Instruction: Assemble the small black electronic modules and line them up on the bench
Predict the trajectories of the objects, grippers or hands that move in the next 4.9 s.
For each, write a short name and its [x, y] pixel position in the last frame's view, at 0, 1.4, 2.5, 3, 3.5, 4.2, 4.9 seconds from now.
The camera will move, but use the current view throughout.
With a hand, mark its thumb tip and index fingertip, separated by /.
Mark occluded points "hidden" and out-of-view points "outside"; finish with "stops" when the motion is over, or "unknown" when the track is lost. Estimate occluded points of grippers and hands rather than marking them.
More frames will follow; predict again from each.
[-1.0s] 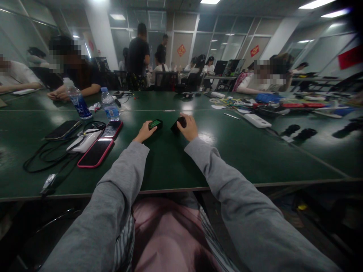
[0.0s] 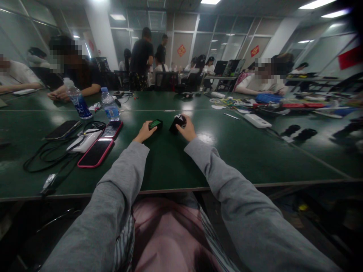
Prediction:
black plastic case: [176, 125] [172, 127] [172, 126] [175, 125] [175, 125] [183, 123] [191, 119]
green circuit board with ports: [179, 119] [172, 120] [165, 122] [165, 120] [165, 119] [172, 122] [166, 122]
left hand: [156, 128]/[153, 122] [168, 120]/[168, 120] [163, 114]/[162, 116] [162, 112]/[162, 114] [162, 110]/[162, 112] [172, 114]/[169, 111] [165, 112]/[167, 111]
right hand: [177, 125]/[181, 114] [171, 129]/[172, 117] [175, 125]/[177, 119] [175, 124]/[176, 118] [174, 122]/[174, 117] [183, 113]/[180, 111] [187, 115]/[193, 106]

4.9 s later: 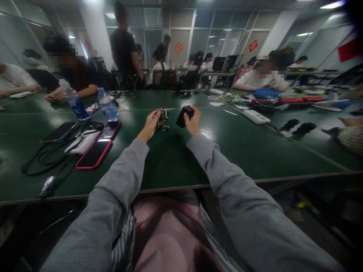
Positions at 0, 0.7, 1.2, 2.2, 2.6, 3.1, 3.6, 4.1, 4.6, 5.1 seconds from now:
green circuit board with ports: [163, 120] [162, 121] [163, 120] [174, 120] stops
black plastic case: [156, 124] [156, 124] [156, 124] [156, 124] [156, 124] [156, 124] [156, 124] [156, 124] [165, 123] [164, 127]
green circuit board with ports: [153, 122] [153, 122] [153, 122] [153, 122] [153, 122] [153, 122] [153, 122] [153, 122] [164, 116] [161, 122]
left hand: [161, 110]/[163, 109] [160, 114]/[161, 112] [161, 113]/[160, 110] [150, 115]/[151, 113] [158, 127]/[152, 120] [156, 129]/[152, 121] [155, 128]/[152, 121] [155, 128]/[150, 120] [163, 123]/[161, 113] [159, 125]/[159, 116]
right hand: [184, 113]/[189, 104] [184, 128]/[187, 122] [172, 117]/[173, 113] [173, 122]/[176, 120] [175, 126]/[178, 123] [179, 121]/[180, 121] [187, 119]/[184, 118] [183, 120]/[180, 119] [180, 109]/[174, 114] [171, 119]/[164, 125]

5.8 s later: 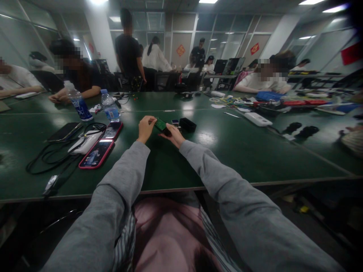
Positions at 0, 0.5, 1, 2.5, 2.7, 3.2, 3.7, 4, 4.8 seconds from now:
green circuit board with ports: [161, 125] [160, 122] [159, 122] [157, 119] [151, 118] [152, 124] [154, 122] [155, 121] [152, 121]
left hand: [156, 120]/[156, 120] [154, 116]/[155, 117] [153, 114]/[153, 116] [150, 111]/[151, 112] [145, 109]/[145, 110] [152, 117]/[153, 118] unknown
right hand: [166, 123]/[165, 124] [166, 123]/[165, 124] [168, 123]/[166, 125] [171, 125]/[170, 126] [169, 126]/[168, 126] [164, 130]/[164, 126] [166, 128]/[165, 126] [159, 124]/[161, 120] [151, 127]/[156, 116]

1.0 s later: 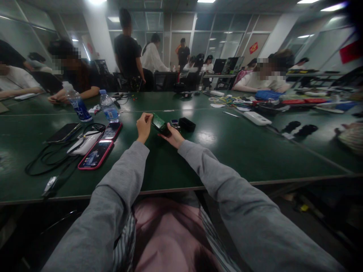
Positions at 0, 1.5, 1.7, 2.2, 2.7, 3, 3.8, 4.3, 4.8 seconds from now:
green circuit board with ports: [158, 122] [156, 119] [150, 118] [151, 124] [153, 122] [154, 121] [151, 121] [150, 126] [150, 128]
left hand: [152, 114]/[152, 116] [149, 111]/[150, 112] [143, 109]/[144, 110] [151, 117]/[152, 118] unknown
right hand: [167, 123]/[165, 125] [170, 125]/[169, 126] [168, 125]/[167, 126] [163, 130]/[163, 126] [165, 128]/[164, 126] [158, 124]/[160, 120] [150, 127]/[155, 116] [149, 130]/[154, 122] [147, 134]/[153, 123]

